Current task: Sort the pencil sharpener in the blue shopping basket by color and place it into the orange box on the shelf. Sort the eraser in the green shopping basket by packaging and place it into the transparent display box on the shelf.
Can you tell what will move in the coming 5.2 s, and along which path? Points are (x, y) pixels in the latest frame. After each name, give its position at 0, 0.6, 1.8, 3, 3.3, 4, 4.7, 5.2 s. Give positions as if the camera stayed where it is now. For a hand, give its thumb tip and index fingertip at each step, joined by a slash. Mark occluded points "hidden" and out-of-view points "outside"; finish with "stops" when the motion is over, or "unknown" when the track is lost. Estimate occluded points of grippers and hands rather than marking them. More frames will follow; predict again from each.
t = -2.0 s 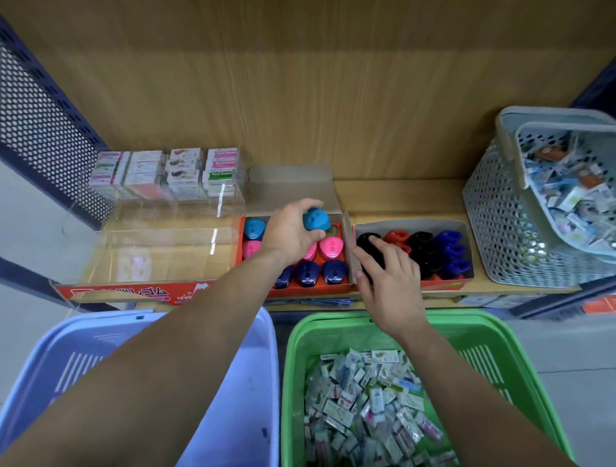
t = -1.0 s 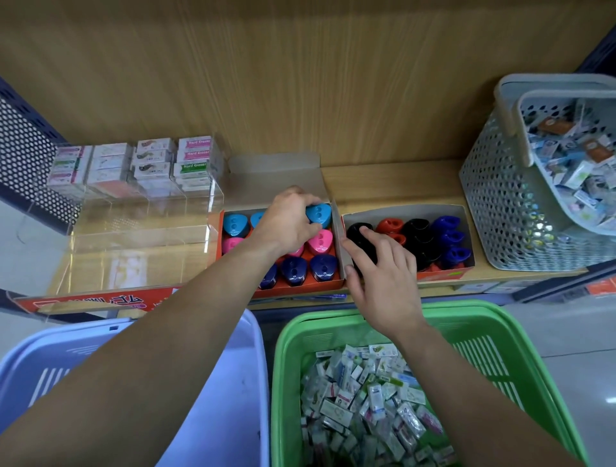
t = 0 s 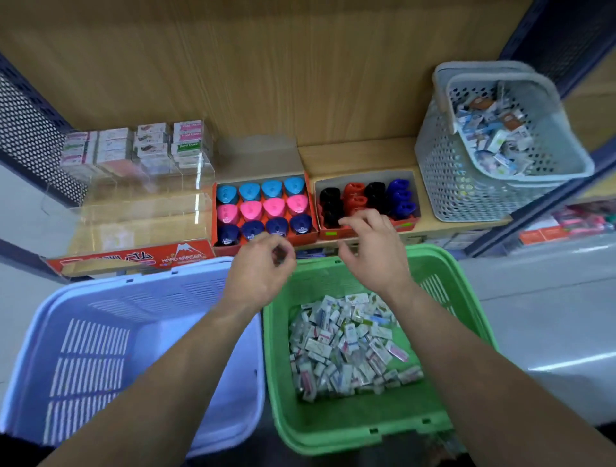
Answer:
white eraser with faint print: hidden hidden hidden (333, 277) (329, 258) (309, 265) (293, 286) (260, 270)
white eraser with thin blue stripe: hidden hidden hidden (318, 307) (310, 283) (280, 280) (275, 288) (206, 284)
white eraser with light blue patch: hidden hidden hidden (265, 277) (273, 261) (257, 250) (255, 257) (182, 249)
eraser with dark blue label: hidden hidden hidden (259, 313) (270, 293) (253, 276) (248, 284) (177, 278)
left hand: (289, 258)/(295, 258) (346, 320)/(322, 302) (346, 301)/(315, 294) (282, 299)/(284, 289) (291, 277)/(287, 268) (279, 272)/(271, 257) (277, 274)/(274, 264) (208, 267)/(198, 259)
right hand: (342, 241)/(342, 223) (357, 329)/(370, 293) (367, 302)/(361, 296) (327, 306)/(314, 276) (320, 282)/(316, 255) (312, 260)/(302, 255) (294, 287)/(292, 270) (277, 266)/(271, 255)

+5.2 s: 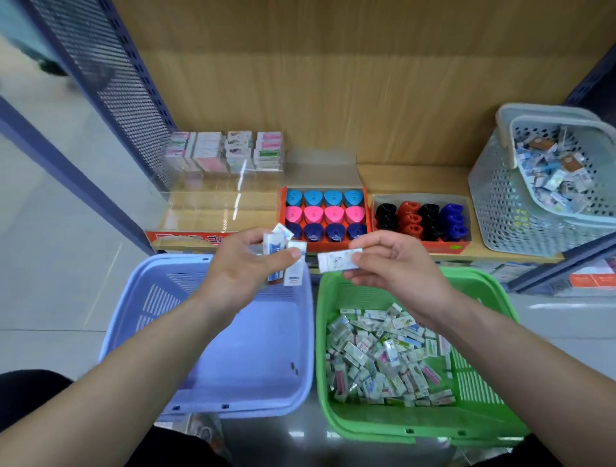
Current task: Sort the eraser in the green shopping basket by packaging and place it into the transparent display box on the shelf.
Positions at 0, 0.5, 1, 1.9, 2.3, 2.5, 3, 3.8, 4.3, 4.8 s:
white eraser with faint print: (339, 260) (186, 183) (170, 193) hidden hidden hidden hidden (172, 196) stops
white eraser with thin blue stripe: (295, 264) (126, 240) (104, 226) (136, 190) (146, 181) (145, 188) (166, 205) (198, 189) (201, 196) (201, 196)
pale green eraser: hidden hidden hidden hidden hidden (125, 187) (136, 186) (127, 209) (142, 202) (172, 184)
white eraser with light blue patch: (282, 233) (104, 218) (80, 207) (98, 184) (112, 182) (109, 181) (122, 183) (118, 199) (132, 191) (148, 176)
eraser with dark blue label: (274, 255) (102, 239) (81, 224) (101, 204) (113, 201) (113, 201) (123, 204) (114, 216) (127, 209) (137, 196)
left hand: (299, 251)/(292, 243) (124, 228)/(120, 226) (103, 214)/(96, 212) (116, 188)/(120, 188) (130, 186)/(129, 186) (138, 193)/(124, 184) (146, 194)/(135, 188) (136, 212)/(127, 206) (144, 204)/(141, 197) (157, 186)/(149, 177)
right hand: (352, 259)/(348, 249) (198, 187)/(195, 178) (177, 185)/(177, 188) (143, 192)/(126, 175) (153, 186)/(148, 174) (156, 190)/(150, 179) (166, 204)/(151, 184) (203, 182)/(201, 185) (178, 178)/(169, 177) (183, 182)/(182, 176)

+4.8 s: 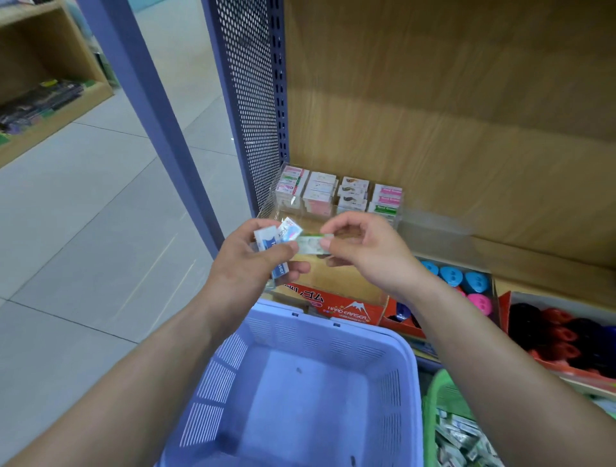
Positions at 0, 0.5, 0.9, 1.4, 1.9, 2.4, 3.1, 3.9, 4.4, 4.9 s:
pale green eraser: (312, 245) (327, 248) (354, 243) (284, 212) (278, 225) stops
white eraser with light blue patch: (289, 230) (302, 240) (270, 261) (249, 254) (245, 242) (276, 234) (332, 223) (318, 229) (311, 231) (311, 231)
eraser with dark blue label: (271, 250) (284, 255) (253, 265) (234, 260) (231, 248) (247, 243) (261, 260) (288, 250) (316, 233) (356, 233)
translucent wrapped eraser: hidden hidden hidden hidden hidden hidden (250, 263) (256, 248) (270, 241) (268, 255)
left hand: (298, 245)/(288, 230) (308, 253)/(299, 240) (273, 269)/(268, 259) (253, 263)/(248, 254) (251, 249)/(243, 238) (276, 242)/(269, 226) (278, 265)/(274, 254) (287, 256)/(281, 238) (306, 246)/(299, 234) (280, 268)/(288, 245)
right hand: (321, 242)/(322, 235) (331, 245)/(329, 228) (357, 247)/(351, 236) (288, 209)/(290, 205) (280, 215)/(281, 222) (284, 238)/(277, 225) (339, 223)/(340, 219) (295, 235)/(287, 231) (322, 244)/(324, 221) (352, 229)/(354, 222)

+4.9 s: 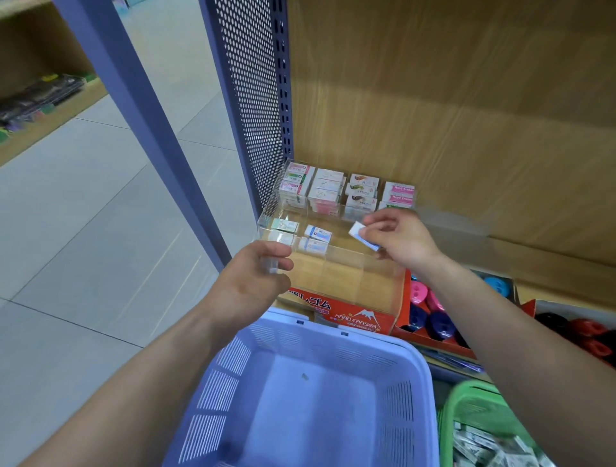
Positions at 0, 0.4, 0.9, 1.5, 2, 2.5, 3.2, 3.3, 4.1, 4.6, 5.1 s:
eraser with dark blue label: (366, 236) (346, 243) (345, 253) stops
translucent wrapped eraser: (270, 263) (285, 260) (291, 256) (304, 254) (332, 255) (333, 222) (319, 223) (320, 223) (320, 223) (320, 223) hidden
left hand: (283, 277)/(292, 252) (290, 279)/(286, 250) (294, 262)/(299, 244) (294, 268)/(293, 250) (313, 277)/(312, 259) (288, 267)/(287, 256) (287, 263)/(286, 255) (288, 262)/(288, 256) (367, 322)/(347, 282) outside/(526, 465) outside/(479, 429)
right hand: (361, 232)/(363, 224) (345, 241)/(343, 236) (355, 238)/(344, 230) (340, 249)/(334, 220) (337, 255)/(333, 239) (333, 232)/(337, 217) (326, 220)/(320, 216) (325, 221)/(320, 212) (446, 314)/(448, 297) outside outside/(547, 451)

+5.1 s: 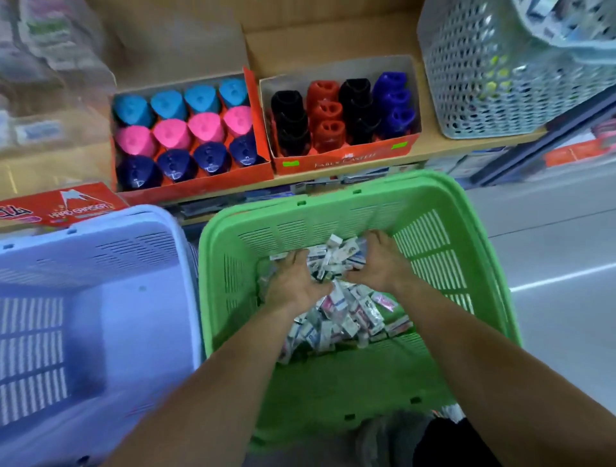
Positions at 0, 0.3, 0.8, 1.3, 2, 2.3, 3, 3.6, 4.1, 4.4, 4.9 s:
bunch of white wrapped erasers: hidden hidden hidden hidden hidden hidden hidden (319, 254) (285, 249) (196, 271) (147, 274)
white eraser with green picture: hidden hidden hidden hidden hidden hidden hidden hidden (352, 234) (316, 261) (271, 262)
left hand: (334, 282)/(304, 247) (342, 278)/(313, 250) (346, 278)/(322, 252) (347, 275)/(329, 261) (333, 267)/(325, 253) (332, 269)/(323, 257) (341, 293)/(325, 264) (337, 264)/(308, 240) (325, 262)/(302, 224) (267, 275)/(238, 216) (217, 259)/(176, 229)
right hand: (341, 276)/(366, 235) (343, 273)/(364, 240) (346, 266)/(351, 255) (348, 270)/(346, 261) (364, 249)/(362, 244) (351, 275)/(350, 256) (342, 285)/(349, 270) (355, 249)/(360, 248) (336, 254)/(331, 234) (258, 306)/(251, 267) (242, 278)/(212, 259)

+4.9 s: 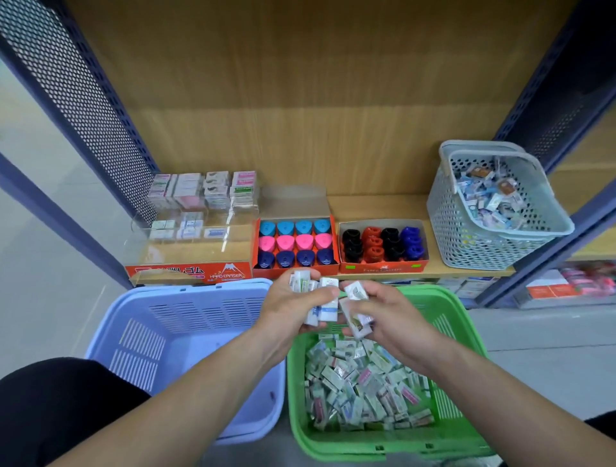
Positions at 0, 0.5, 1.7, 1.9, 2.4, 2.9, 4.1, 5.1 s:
bunch of white wrapped erasers: (309, 295) (312, 293) (278, 288) (244, 291) (142, 276) (136, 256) (155, 226) (156, 226)
white eraser with green picture: (358, 298) (350, 297) (314, 274) (280, 276) (203, 255) (221, 223) hidden (204, 217)
small white eraser: hidden hidden (299, 290) (266, 292) (163, 277) (154, 256) (174, 223) (251, 205)
left hand: (338, 292)/(323, 279) (336, 290)/(322, 277) (309, 290)/(290, 259) (276, 290)/(256, 266) (168, 274)/(146, 259) (159, 253)/(139, 243) (177, 219)/(166, 215) (183, 220)/(166, 212)
right hand: (345, 303)/(334, 294) (355, 291)/(347, 275) (307, 283)/(314, 271) (275, 281)/(272, 269) (208, 261)/(212, 251) (230, 226)/(226, 218) (190, 223)/(183, 212) (251, 209)/(246, 196)

